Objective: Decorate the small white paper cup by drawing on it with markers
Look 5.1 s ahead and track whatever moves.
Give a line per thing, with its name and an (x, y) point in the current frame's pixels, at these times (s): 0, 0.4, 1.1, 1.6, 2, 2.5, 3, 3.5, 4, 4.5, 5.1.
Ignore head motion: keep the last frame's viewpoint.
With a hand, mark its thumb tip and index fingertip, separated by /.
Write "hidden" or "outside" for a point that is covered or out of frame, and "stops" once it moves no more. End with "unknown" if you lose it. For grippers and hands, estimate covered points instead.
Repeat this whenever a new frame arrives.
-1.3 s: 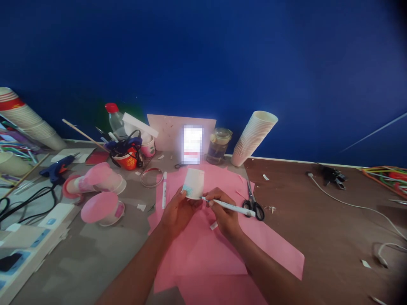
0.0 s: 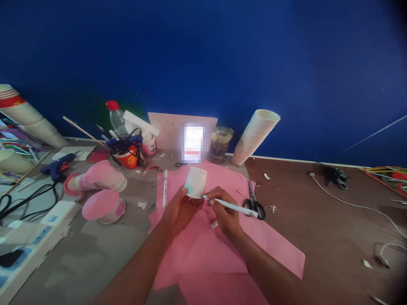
white marker with blue band: (231, 206) (231, 206) (231, 206) (229, 208) (232, 205) (230, 206) (232, 203) (228, 206) (232, 205) (228, 215) (219, 214)
right hand: (211, 199)/(208, 200) (210, 201)/(207, 202) (211, 200)/(208, 200) (208, 202)/(205, 204) (212, 199)/(210, 198) (210, 199)/(209, 199) (212, 199)/(211, 198) (208, 200)/(207, 200) (213, 198)/(212, 199) (215, 198)/(213, 187) (210, 202)/(208, 191)

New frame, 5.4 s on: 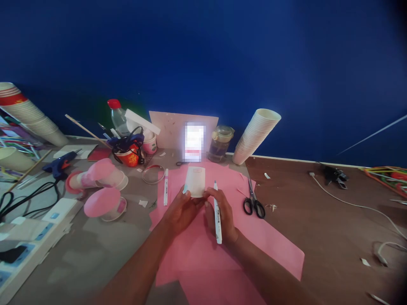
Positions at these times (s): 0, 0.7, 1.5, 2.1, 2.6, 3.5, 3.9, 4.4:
white marker with blue band: (218, 214) (225, 213) (222, 212) (223, 213) (226, 212) (225, 212) (226, 212) (223, 211)
right hand: (208, 202)/(206, 191) (212, 202)/(210, 196) (209, 202)/(207, 196) (209, 204)/(206, 199) (211, 203)/(209, 199) (209, 203)/(207, 199) (210, 203)/(207, 201) (209, 202)/(207, 196)

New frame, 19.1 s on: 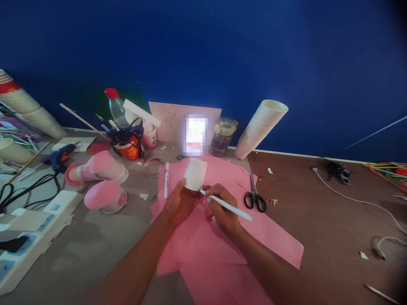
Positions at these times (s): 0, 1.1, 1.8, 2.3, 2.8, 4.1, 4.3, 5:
small white paper cup: (195, 175) (196, 175) (208, 190) (211, 188) (199, 174) stops
white marker with blue band: (226, 205) (227, 209) (233, 190) (233, 188) (226, 211) (228, 207) stops
left hand: (187, 177)/(198, 178) (185, 175)/(200, 177) (193, 181)/(214, 188) (201, 187)/(213, 187) (189, 178)/(200, 178) stops
right hand: (208, 197)/(206, 197) (215, 193)/(212, 184) (217, 186)/(224, 170) (218, 183)/(225, 169) (216, 202)/(205, 193) (213, 195)/(205, 194) stops

